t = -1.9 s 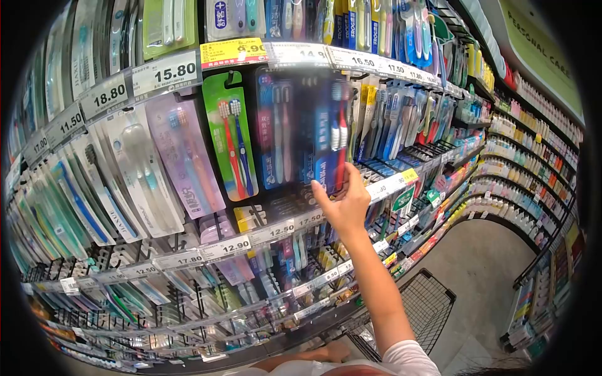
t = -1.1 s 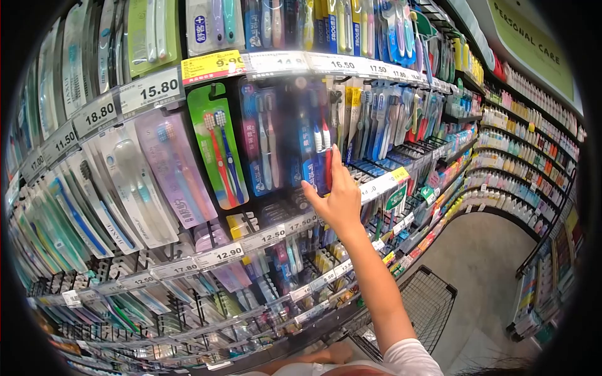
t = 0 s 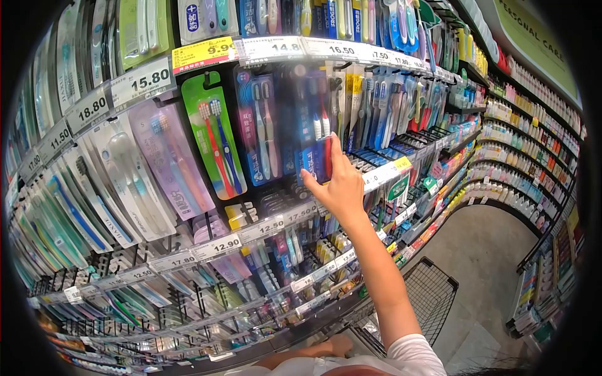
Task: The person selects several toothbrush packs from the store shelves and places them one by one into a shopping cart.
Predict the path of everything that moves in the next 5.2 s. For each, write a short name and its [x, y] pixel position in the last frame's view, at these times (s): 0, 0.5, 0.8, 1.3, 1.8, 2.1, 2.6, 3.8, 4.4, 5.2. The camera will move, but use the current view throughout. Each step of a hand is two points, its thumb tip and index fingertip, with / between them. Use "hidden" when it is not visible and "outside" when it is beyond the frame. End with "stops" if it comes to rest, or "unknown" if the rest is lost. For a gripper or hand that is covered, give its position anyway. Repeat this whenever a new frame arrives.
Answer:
blue twin toothbrush pack: [315, 127] [312, 125] [309, 129] [298, 130] [279, 130] [282, 133] [266, 130] [289, 129] [268, 128] [263, 139]
right hand: [307, 173]/[338, 133] [304, 172]/[337, 135] [299, 179]/[334, 142] [291, 180]/[324, 134] [273, 179]/[304, 134] [271, 185]/[304, 138] [258, 180]/[292, 135] [282, 182]/[309, 137] [259, 180]/[292, 143] [511, 345]/[462, 362]

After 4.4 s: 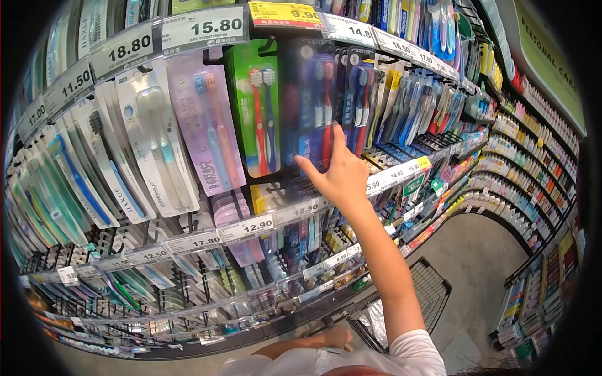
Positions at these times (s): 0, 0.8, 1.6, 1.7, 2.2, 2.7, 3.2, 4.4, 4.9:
blue twin toothbrush pack: [315, 108] [309, 118] [309, 118] [309, 118] hidden hidden hidden hidden hidden
black wire shopping cart: [412, 303] [409, 304] [437, 292] [439, 290] [455, 269] [463, 248] [463, 233] stops
teal and white toothbrush pack: hidden hidden hidden hidden hidden hidden hidden [456, 173] [448, 244]
left hand: [348, 353]/[344, 341] [351, 342]/[351, 336] [395, 318]/[393, 313] [403, 314]/[401, 309] [423, 285]/[421, 284] [443, 265]/[441, 263] [447, 258]/[444, 257] stops
right hand: [301, 159]/[338, 127] [532, 319]/[507, 326] [415, 313]/[423, 310] [419, 310]/[429, 302] [434, 285]/[438, 284] [447, 264]/[449, 263] [453, 225]/[455, 220] [454, 183]/[458, 180] [452, 255]/[457, 252]

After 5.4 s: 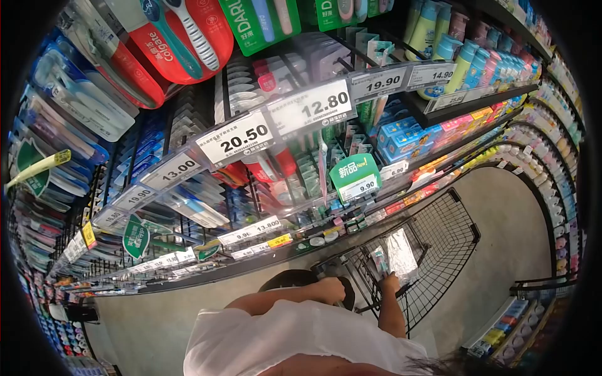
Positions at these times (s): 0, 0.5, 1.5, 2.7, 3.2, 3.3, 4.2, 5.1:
black wire shopping cart: [414, 258] [410, 258] [409, 249] [420, 244] [421, 250] [421, 249] [419, 246] [403, 257]
right hand: [383, 277]/[391, 275] [382, 276]/[393, 273] [384, 269]/[393, 264] [373, 270]/[377, 271] [373, 269]/[385, 264] [373, 270]/[384, 264] [378, 271]/[384, 266] [324, 136]/[347, 112]

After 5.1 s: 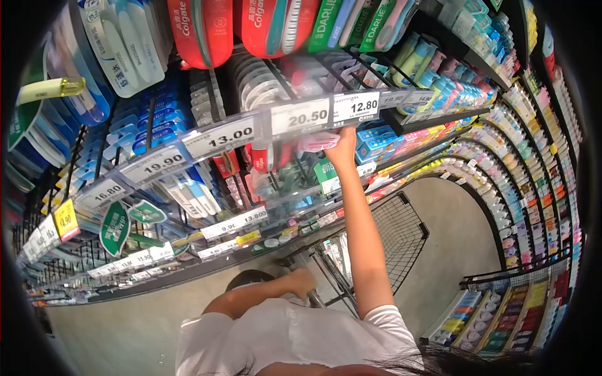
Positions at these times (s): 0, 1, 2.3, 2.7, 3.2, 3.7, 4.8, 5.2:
black wire shopping cart: [372, 246] [361, 245] [372, 247] [377, 241] [368, 240] [357, 247] stops
lilac and green Darlie toothbrush pack: hidden [358, 147] [342, 250] [331, 254] stops
left hand: [302, 296]/[306, 290] [294, 293]/[298, 286] [298, 289]/[298, 288] [298, 290]/[297, 288] [294, 291]/[294, 286] stops
right hand: [318, 134]/[340, 117] [344, 160]/[372, 138] [343, 265]/[354, 256] [335, 278]/[340, 275] [351, 249]/[354, 249] [297, 147]/[311, 130] [330, 169]/[328, 152] [337, 184]/[338, 166]

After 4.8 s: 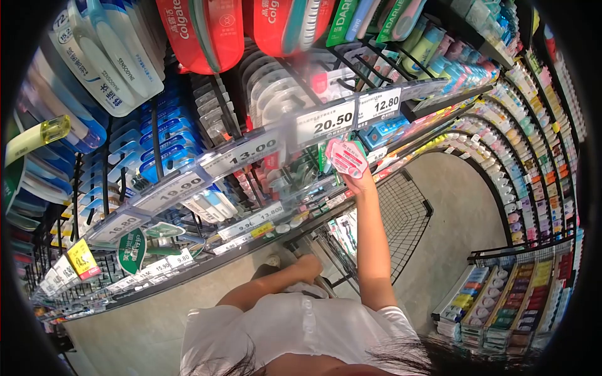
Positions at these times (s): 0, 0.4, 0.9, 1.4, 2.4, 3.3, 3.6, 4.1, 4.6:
black wire shopping cart: [372, 230] [370, 234] [374, 233] [377, 236] [372, 231] [379, 232] [374, 236] [354, 250] [352, 252]
pink, white and green twin toothbrush pack: [335, 150] [335, 155] [353, 224] [370, 261] [351, 238] [341, 239] stops
left hand: [309, 279]/[311, 273] [309, 279]/[311, 274] [310, 280]/[309, 274] [304, 286]/[304, 283] [305, 289]/[306, 286] [305, 292]/[304, 288] [299, 293]/[301, 289] [286, 303]/[287, 296] [286, 302]/[287, 296]
right hand: [345, 161]/[341, 142] [352, 175]/[352, 156] [366, 250]/[366, 242] [375, 269]/[379, 270] [362, 240]/[365, 238] [346, 271]/[350, 270] [343, 276]/[347, 276] [336, 283]/[339, 282] [285, 194]/[312, 175]

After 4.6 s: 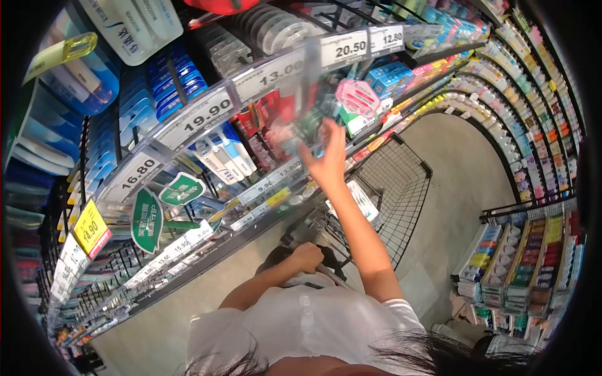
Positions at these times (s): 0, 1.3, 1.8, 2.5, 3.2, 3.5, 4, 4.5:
black wire shopping cart: [372, 207] [359, 220] [355, 226] [358, 224] [360, 212] [359, 214] [355, 215] [358, 219]
red and white pack with black toothbrushes: [314, 108] [317, 142] [372, 230] [353, 211] [355, 205] stops
red pack with orange toothbrush: hidden hidden hidden hidden [264, 114] [264, 114] [271, 124] [325, 171]
left hand: [311, 268]/[311, 262] [298, 280]/[298, 275] [279, 294]/[279, 289] [274, 304]/[275, 299] [285, 293]/[284, 289] [289, 289]/[287, 284] stops
right hand: [301, 145]/[326, 121] [334, 189]/[335, 167] [375, 251]/[375, 247] [360, 223]/[361, 223] [339, 208]/[340, 207] [260, 145]/[288, 121] [267, 146]/[275, 133] [320, 201]/[323, 188]

